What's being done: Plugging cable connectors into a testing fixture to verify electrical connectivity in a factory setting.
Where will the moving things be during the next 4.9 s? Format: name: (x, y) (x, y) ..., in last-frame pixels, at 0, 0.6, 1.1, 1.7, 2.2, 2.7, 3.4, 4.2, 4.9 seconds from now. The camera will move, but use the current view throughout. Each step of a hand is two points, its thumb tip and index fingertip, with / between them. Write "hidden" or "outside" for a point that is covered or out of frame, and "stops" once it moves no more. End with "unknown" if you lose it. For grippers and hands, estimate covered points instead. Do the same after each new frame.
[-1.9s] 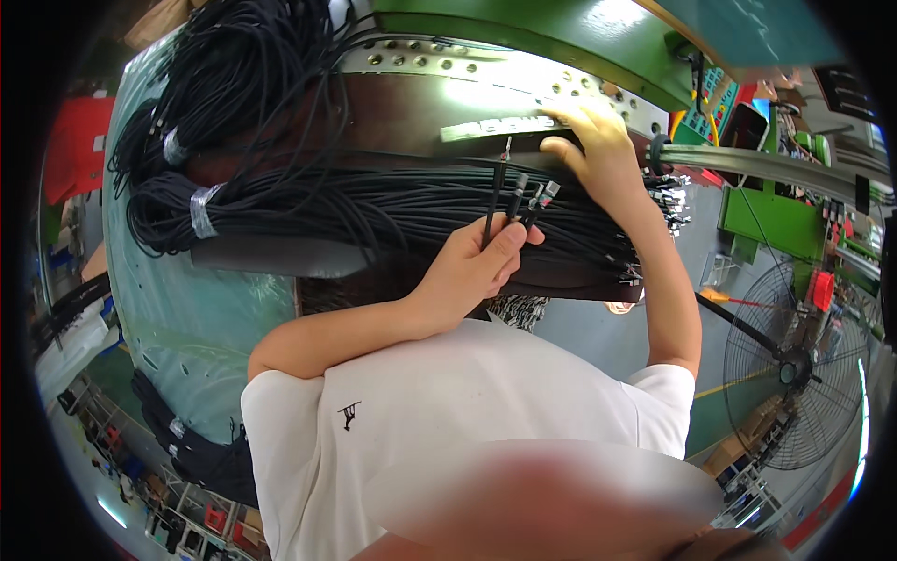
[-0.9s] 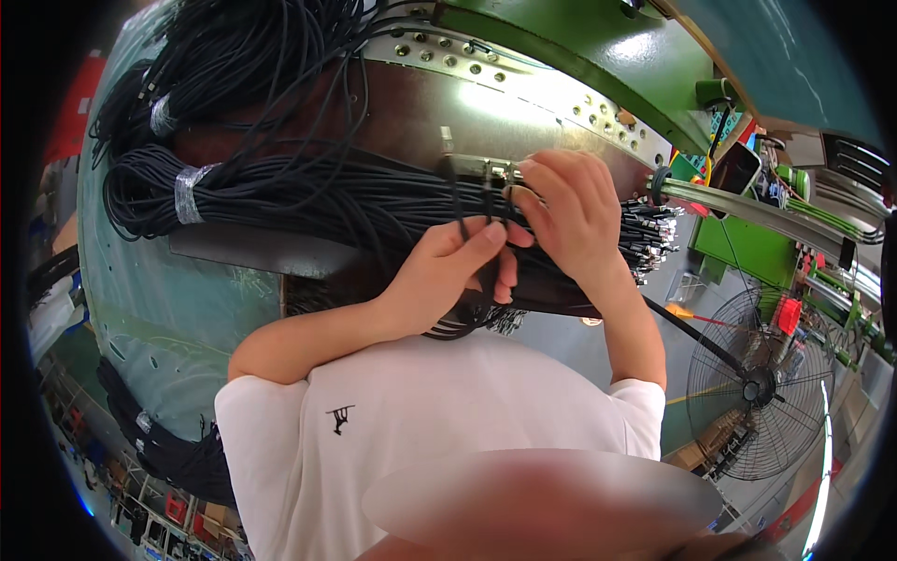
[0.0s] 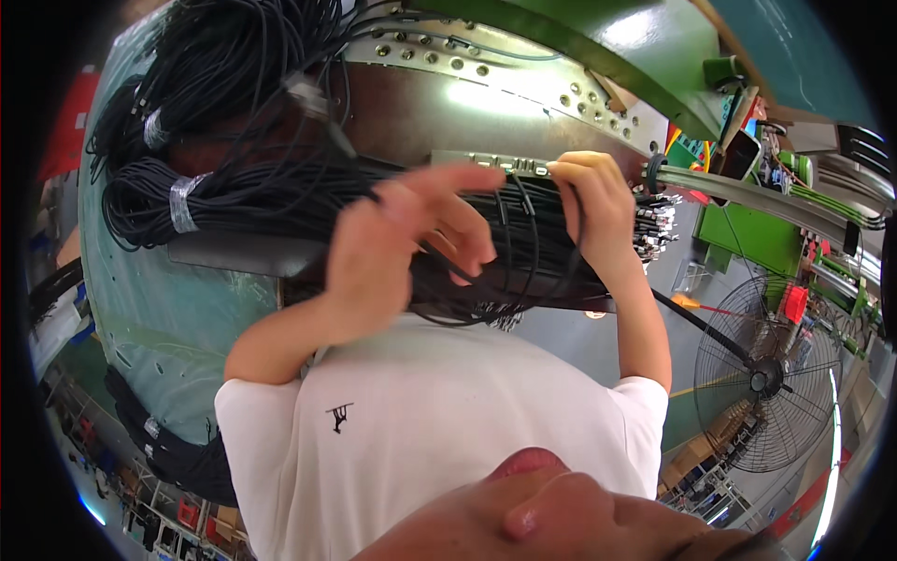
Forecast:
slotted metal fixture bar: (510, 165) (514, 166) (505, 166) (507, 166) (507, 166) (507, 166) (512, 61) hidden hidden
slotted metal fixture bar: hidden hidden hidden hidden (527, 20) (494, 69) (525, 81) stops
small bunch of black cables: (516, 231) (535, 229) (547, 234) (531, 231) (531, 231) (531, 231) (535, 157) (533, 81) (531, 89)
small bunch of black cables: (435, 34) (435, 34) (435, 34) (534, 20) (554, 79) hidden hidden hidden hidden
black plastic molding runner: hidden hidden hidden hidden hidden (491, 89) (523, 90) stops
left hand: (424, 172)/(516, 190) (560, 223)/(569, 275) (529, 277)/(539, 212) (552, 44)/(527, 42) (540, 92)/(534, 135) (222, 23)/(178, 17) (550, 131)/(558, 165) (503, 5)/outside (375, 274)/(399, 234)
right hand: (561, 175)/(559, 161) (556, 210)/(562, 186) (559, 180)/(572, 176) (598, 20)/(603, 17) (551, 42)/(553, 41) (523, 104)/(532, 74) (555, 96)/(547, 73) (581, 48)/(583, 44) (701, 241)/(707, 224)

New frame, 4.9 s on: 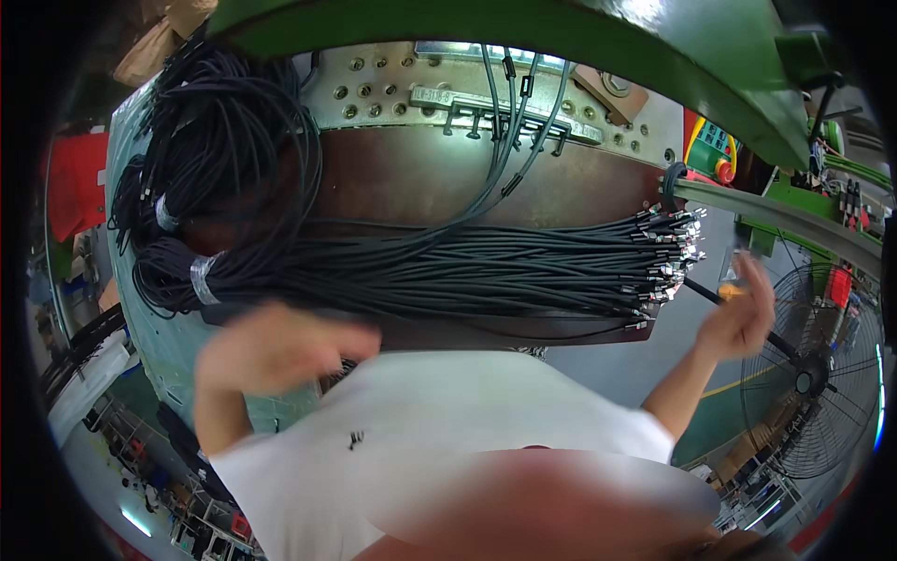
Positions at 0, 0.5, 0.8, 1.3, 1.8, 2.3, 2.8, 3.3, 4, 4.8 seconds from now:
slotted metal fixture bar: (507, 112) (507, 112) (507, 112) (507, 112) (507, 116) (514, 167) (526, 196) stops
small bunch of black cables: (521, 105) (521, 105) (521, 105) (521, 105) (495, 152) (506, 152) stops
small bunch of black cables: hidden hidden hidden hidden hidden hidden hidden hidden (598, 307) (572, 308)
black plastic molding runner: (502, 130) (502, 130) (502, 130) (502, 130) (505, 142) (537, 169) hidden hidden hidden hidden
left hand: (372, 347)/(394, 303) (352, 308)/(351, 294) (359, 303)/(357, 284) (389, 379)/(398, 358) (468, 217)/(443, 150) (455, 183)/(446, 154) (365, 279)/(372, 241) (368, 268)/(356, 247) (611, 328)/(584, 327) (553, 333)/(560, 335)
right hand: (727, 263)/(733, 242) (587, 309)/(597, 294) (591, 300)/(599, 288) (708, 300)/(711, 288) (568, 129)/(565, 109) (571, 164)/(583, 156) (734, 286)/(750, 272) (544, 142)/(559, 134) (724, 286)/(723, 288) (639, 265)/(598, 249)

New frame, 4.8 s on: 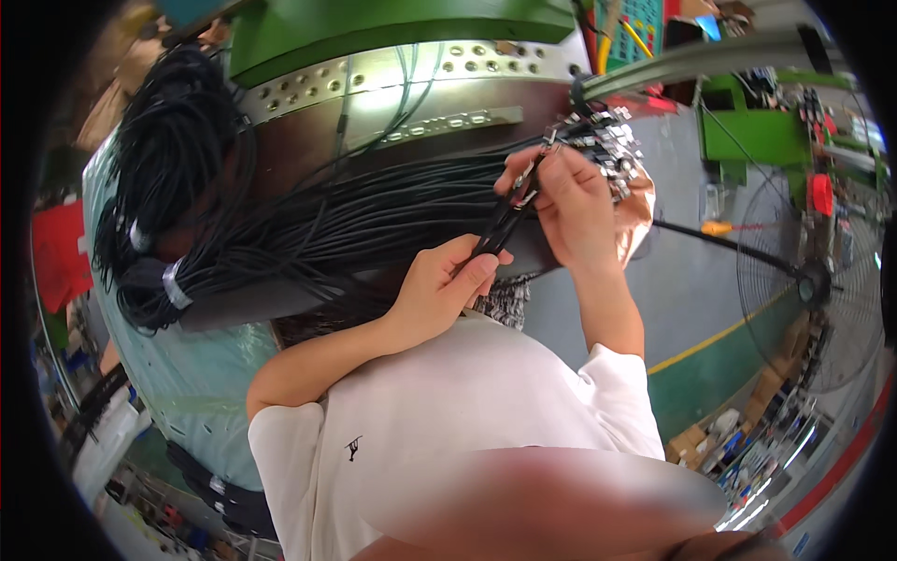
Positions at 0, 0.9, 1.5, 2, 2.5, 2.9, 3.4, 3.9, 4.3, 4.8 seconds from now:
slotted metal fixture bar: (448, 123) (448, 123) (448, 123) (448, 123) (438, 149) (439, 150) (441, 151) (447, 149) stops
small bunch of black cables: (502, 224) (425, 206) (417, 201) (416, 203) (424, 213) (432, 198) (435, 198) (447, 207) (470, 194) (473, 204)
left hand: (491, 257)/(505, 262) (426, 226)/(454, 246) (406, 224)/(442, 248) (407, 226)/(442, 250) (424, 226)/(455, 251) (424, 212)/(450, 251) (428, 210)/(450, 247) (433, 213)/(456, 227) (484, 201)/(507, 255) (349, 87)/(357, 69)
right hand: (550, 158)/(509, 159) (467, 156)/(449, 145) (448, 155)/(440, 143) (446, 157)/(445, 148) (456, 150)/(453, 133) (461, 155)/(459, 148) (461, 153)/(454, 145) (494, 145)/(492, 134) (496, 145)/(495, 126) (517, 142)/(507, 133)

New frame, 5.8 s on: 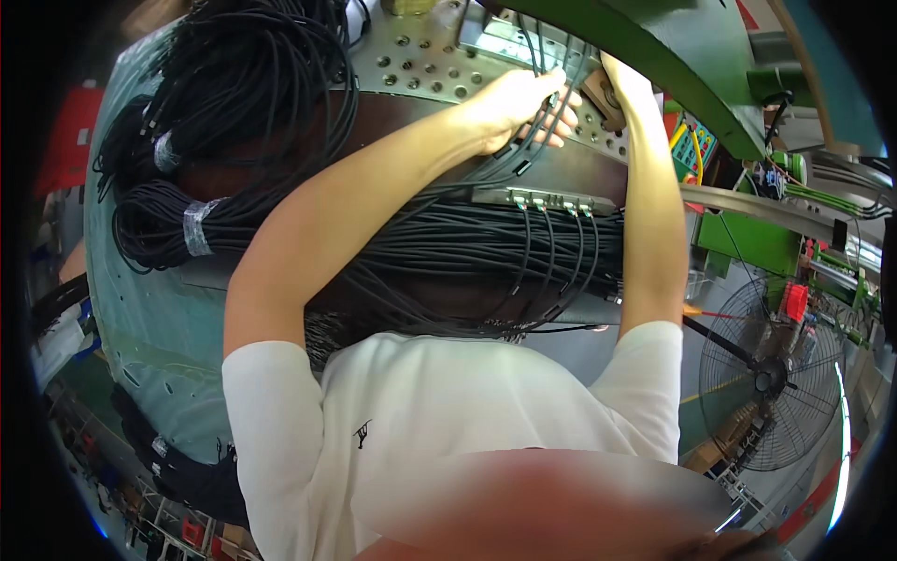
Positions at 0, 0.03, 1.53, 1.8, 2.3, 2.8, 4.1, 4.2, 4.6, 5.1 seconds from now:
slotted metal fixture bar: hidden hidden (514, 113) (514, 113) (514, 113) (514, 113) (514, 113) (514, 113) (491, 102) (550, 146)
slotted metal fixture bar: (544, 201) (544, 201) (514, 45) hidden hidden hidden hidden hidden hidden hidden
small bunch of black cables: (561, 259) (561, 259) (524, 137) (495, 101) (526, 116) (524, 129) (524, 129) (524, 129) (524, 129) (496, 140)
left hand: (560, 68)/(574, 103) (562, 66)/(578, 102) (555, 145)/(565, 177) (537, 12)/(556, 33) (511, 37)/(517, 14) (463, 88)/(475, 32) (357, 324)/(359, 304) (359, 328)/(378, 315) (500, 289)/(537, 251) (503, 232)/(492, 185)
right hand: (602, 27)/(603, 29) (603, 27)/(605, 29) (551, 69)/(547, 55) (542, 36)/(543, 26) (561, 52)/(567, 39) (621, 126)/(639, 100) (560, 344)/(562, 331) (562, 375)/(550, 357) (507, 143)/(531, 93) (576, 141)/(588, 139)

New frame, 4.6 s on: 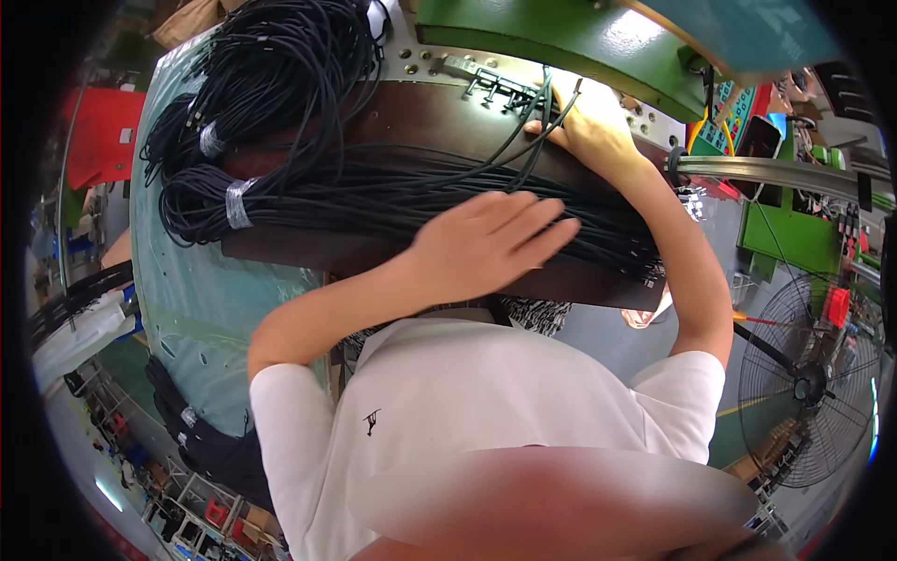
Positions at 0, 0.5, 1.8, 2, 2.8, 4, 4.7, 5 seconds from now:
slotted metal fixture bar: (507, 86) (568, 124) (552, 177) (552, 177) (549, 176) (564, 177) (555, 177) (551, 177)
small bunch of black cables: (540, 119) (520, 122) (545, 99) stops
small bunch of black cables: hidden hidden (542, 212) (546, 211) (519, 220) (539, 223) (545, 226) (548, 229)
left hand: (524, 265)/(557, 225) (527, 210)/(515, 165) (543, 230)/(563, 240) (547, 234)/(564, 247) (518, 231)/(547, 258) (539, 244)/(556, 260) (543, 243)/(558, 272) (549, 245)/(561, 274)
right hand: (530, 126)/(549, 77) (597, 121)/(610, 119) (586, 188)/(576, 160) (588, 220)/(576, 198) (553, 189)/(560, 175) (554, 225)/(534, 226) (570, 192)/(568, 179) (569, 198)/(562, 180)

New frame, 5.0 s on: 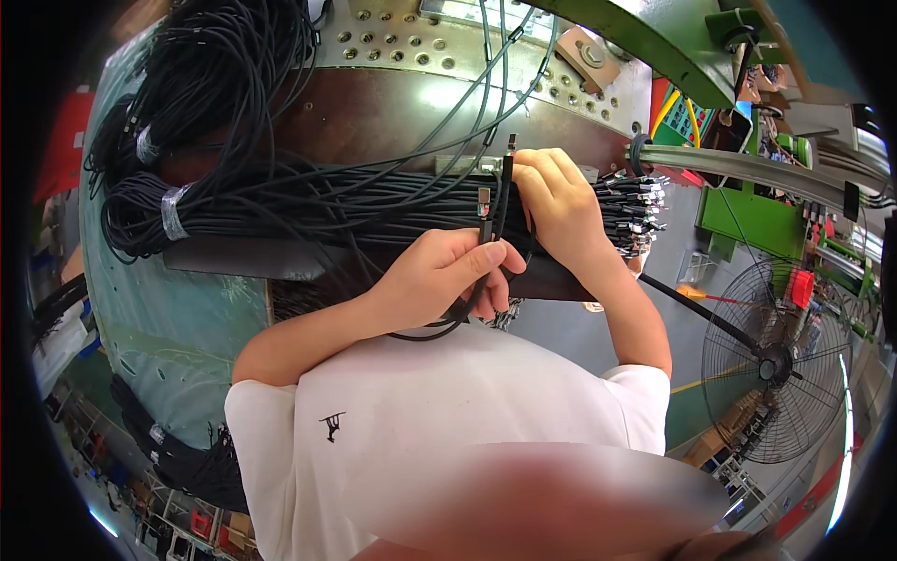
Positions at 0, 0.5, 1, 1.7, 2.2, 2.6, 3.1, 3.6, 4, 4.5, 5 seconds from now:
slotted metal fixture bar: (502, 167) (510, 167) (509, 166) (538, 165) (521, 162) (521, 162) (521, 162) (489, 72) hidden hidden hidden
slotted metal fixture bar: hidden hidden hidden hidden hidden (529, 12) (468, 110) (484, 103) stops
small bunch of black cables: (499, 77) (499, 77) (499, 77) (499, 77) (517, 59) (493, 82) hidden hidden hidden hidden hidden
small bunch of black cables: (498, 227) (516, 221) (530, 219) (547, 238) (532, 220) (532, 220) (532, 220) (512, 174) (479, 58) (508, 73) (507, 68)
left hand: (499, 244)/(513, 272) (517, 239)/(526, 263) (495, 186)/(529, 218) (552, 221)/(555, 196) (521, 17)/(545, 49) (505, 40)/(533, 78) (130, 52)/(157, 60) (545, 185)/(548, 224) outside/(532, 19) (481, 7)/outside (480, 1)/outside
right hand: (522, 188)/(514, 170) (549, 192)/(556, 164) (552, 177)/(554, 167) (571, 178)/(570, 170) (575, 13)/(580, 7) (545, 25)/(549, 3) (500, 122)/(506, 99) (528, 110)/(521, 85) (520, 15)/(525, 3) (533, 25)/(542, 11) (537, 26)/(551, 12)

